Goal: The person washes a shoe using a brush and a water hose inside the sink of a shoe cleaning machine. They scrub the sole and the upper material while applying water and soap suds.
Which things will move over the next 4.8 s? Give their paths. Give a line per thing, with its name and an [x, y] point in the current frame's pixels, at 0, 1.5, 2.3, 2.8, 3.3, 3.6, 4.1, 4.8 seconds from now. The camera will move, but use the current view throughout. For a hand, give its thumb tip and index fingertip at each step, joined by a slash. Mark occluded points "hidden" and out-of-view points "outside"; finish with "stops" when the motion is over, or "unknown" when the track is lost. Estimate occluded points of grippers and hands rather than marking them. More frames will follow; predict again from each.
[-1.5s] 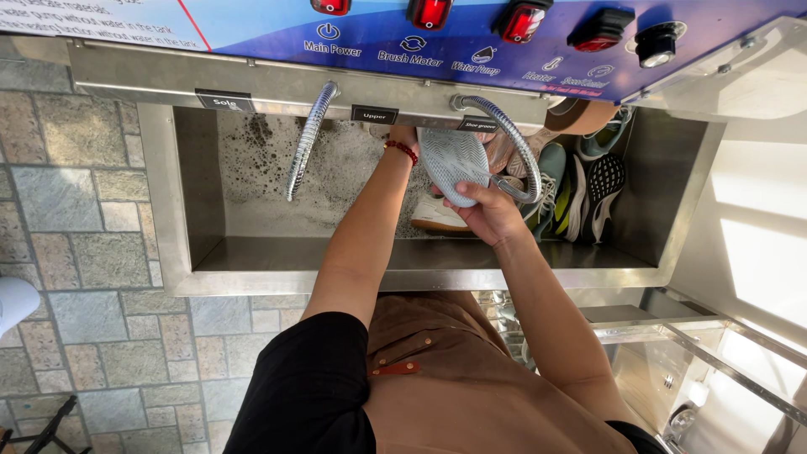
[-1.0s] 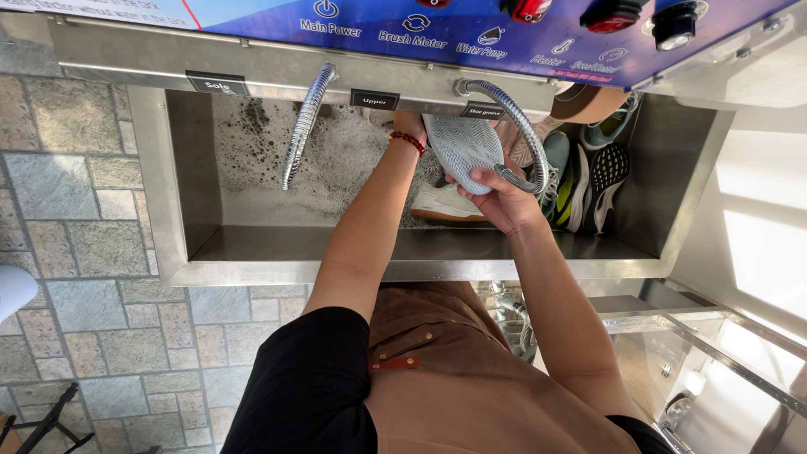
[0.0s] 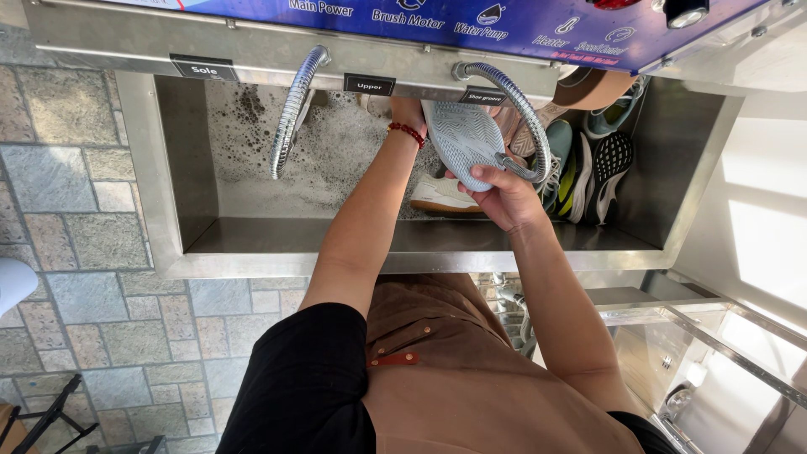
navy sneaker with pale blue sole: [463, 136] [456, 153] [508, 204] [497, 184] [473, 195] [479, 166] [490, 156] [496, 145]
left hand: [413, 77]/[424, 74] [409, 76]/[430, 73] [474, 240]/[473, 165] [497, 238]/[458, 194] [422, 150]/[442, 142] [437, 124]/[456, 123] [445, 100]/[464, 101] [459, 92]/[471, 98]
right hand: [476, 170]/[465, 143] [466, 211]/[470, 158] [557, 220]/[550, 185] [520, 205]/[510, 162] [521, 227]/[498, 183] [465, 235]/[521, 185] [485, 203]/[538, 160] [499, 171]/[550, 136]

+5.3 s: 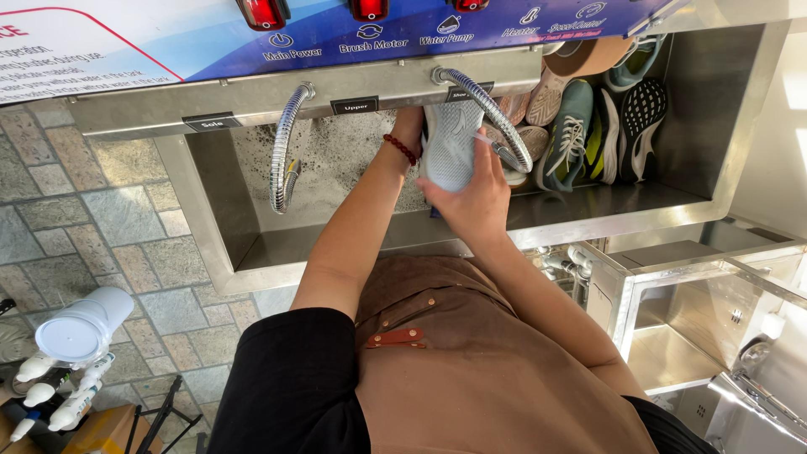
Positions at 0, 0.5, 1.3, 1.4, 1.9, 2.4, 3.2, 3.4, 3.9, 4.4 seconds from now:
navy sneaker with pale blue sole: [451, 139] [415, 170] [404, 147] [404, 142] [409, 139] [414, 142] [417, 144] [411, 145] [411, 151] [414, 152]
left hand: [424, 84]/[442, 91] [410, 111]/[434, 125] [410, 188]/[372, 135] [414, 187]/[374, 134] [422, 182]/[382, 131] [423, 186]/[382, 134] [425, 184]/[386, 132] [418, 189]/[377, 136] [413, 203]/[373, 147] [418, 206]/[379, 147]
right hand: [424, 185]/[483, 129] [461, 129]/[453, 125] [462, 84]/[421, 84] [465, 83]/[421, 83] [467, 85]/[420, 85] [467, 87]/[424, 83] [481, 84]/[434, 83] [461, 92]/[429, 89] [459, 93]/[430, 94] [461, 101]/[436, 101]

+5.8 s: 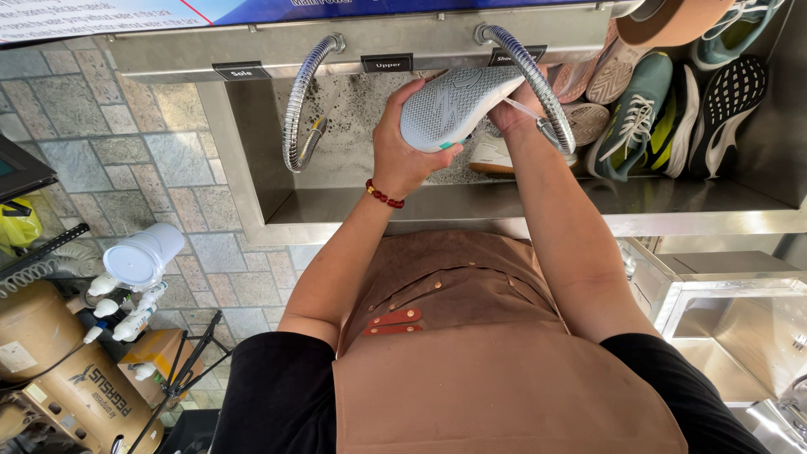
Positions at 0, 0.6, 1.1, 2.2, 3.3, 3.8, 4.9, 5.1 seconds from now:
navy sneaker with pale blue sole: [458, 105] [451, 137] [462, 151] [462, 114] [460, 105] [461, 112] [469, 118] [469, 127]
left hand: [460, 149]/[424, 82] [421, 208]/[394, 147] [419, 213]/[404, 162] [443, 176]/[416, 120] [453, 163]/[417, 101] [451, 171]/[416, 110] [446, 183]/[419, 125] [434, 189]/[413, 139]
right hand: [531, 53]/[495, 43] [527, 78]/[494, 71] [546, 96]/[493, 84] [539, 47]/[495, 45] [525, 34]/[487, 33] [530, 36]/[488, 38] [540, 53]/[497, 50] [535, 61]/[494, 58]

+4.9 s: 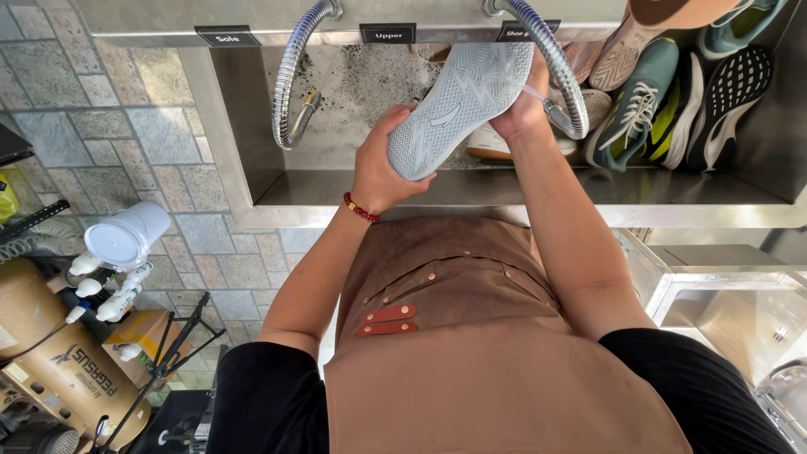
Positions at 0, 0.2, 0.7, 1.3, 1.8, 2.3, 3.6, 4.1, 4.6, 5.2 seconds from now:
navy sneaker with pale blue sole: [459, 106] [458, 115] [458, 111] [467, 97] [481, 98] [490, 102] [467, 147] [468, 164] [466, 153] [477, 125]
left hand: [434, 174]/[406, 112] [422, 179]/[400, 126] [414, 171]/[403, 120] [450, 161]/[423, 96] [489, 164]/[442, 107] [504, 165]/[454, 109] [450, 232]/[425, 182] [419, 113]/[451, 70] [429, 84]/[449, 69] [448, 45]/[464, 37]
right hand: [533, 39]/[489, 34] [528, 47]/[485, 43] [529, 50]/[475, 48] [538, 29]/[498, 25] [528, 25]/[497, 23] [530, 22]/[496, 21] [448, 177]/[485, 127] [475, 197]/[490, 136] [460, 178]/[508, 126] [474, 120]/[482, 82]

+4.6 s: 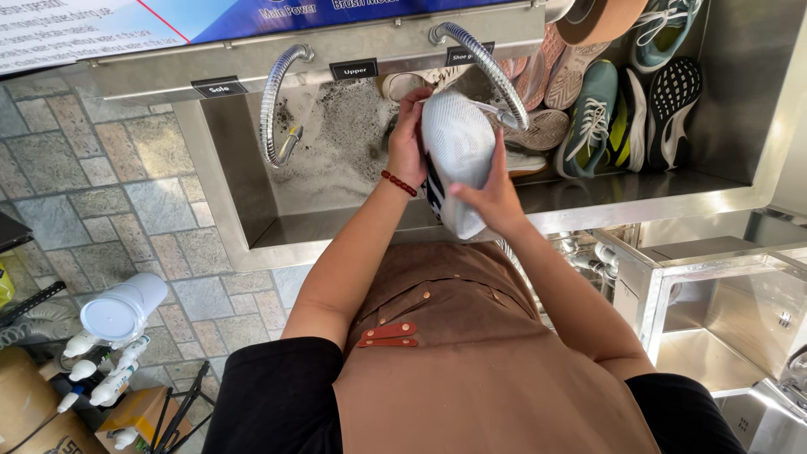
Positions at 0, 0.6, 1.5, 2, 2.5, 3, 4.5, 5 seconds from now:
navy sneaker with pale blue sole: [456, 160] [463, 134] [451, 127] [455, 133] [457, 128] [459, 141] [447, 142] [455, 134]
left hand: [415, 102]/[431, 88] [428, 68]/[441, 61] [415, 64]/[433, 69] [421, 71]/[446, 78] [438, 76]/[447, 62] [439, 116]/[431, 77] [464, 140]/[435, 84] [475, 98]/[453, 64]
right hand: [454, 182]/[491, 132] [460, 127]/[462, 96] [442, 96]/[444, 75] [450, 124]/[456, 101] [457, 105]/[457, 85] [456, 151]/[471, 109] [454, 179]/[453, 118] [467, 153]/[452, 116]

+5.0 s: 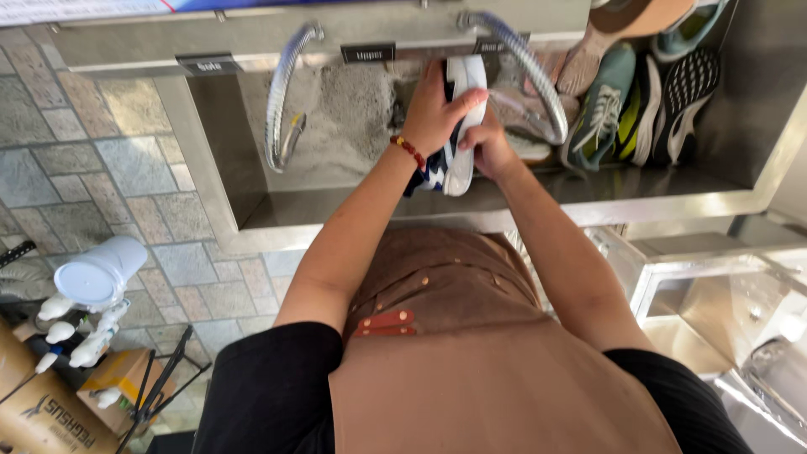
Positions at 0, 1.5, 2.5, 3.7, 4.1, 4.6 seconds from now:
navy sneaker with pale blue sole: [458, 126] [423, 208] [478, 104] [473, 103] [465, 104] [470, 109]
left hand: [484, 90]/[462, 49] [412, 246]/[405, 189] [429, 40]/[450, 40] [427, 36]/[441, 39] [412, 34]/[429, 36] [431, 37]/[444, 44]
right hand: [469, 146]/[455, 105] [435, 213]/[467, 167] [474, 151]/[525, 116] [462, 135]/[503, 108] stops

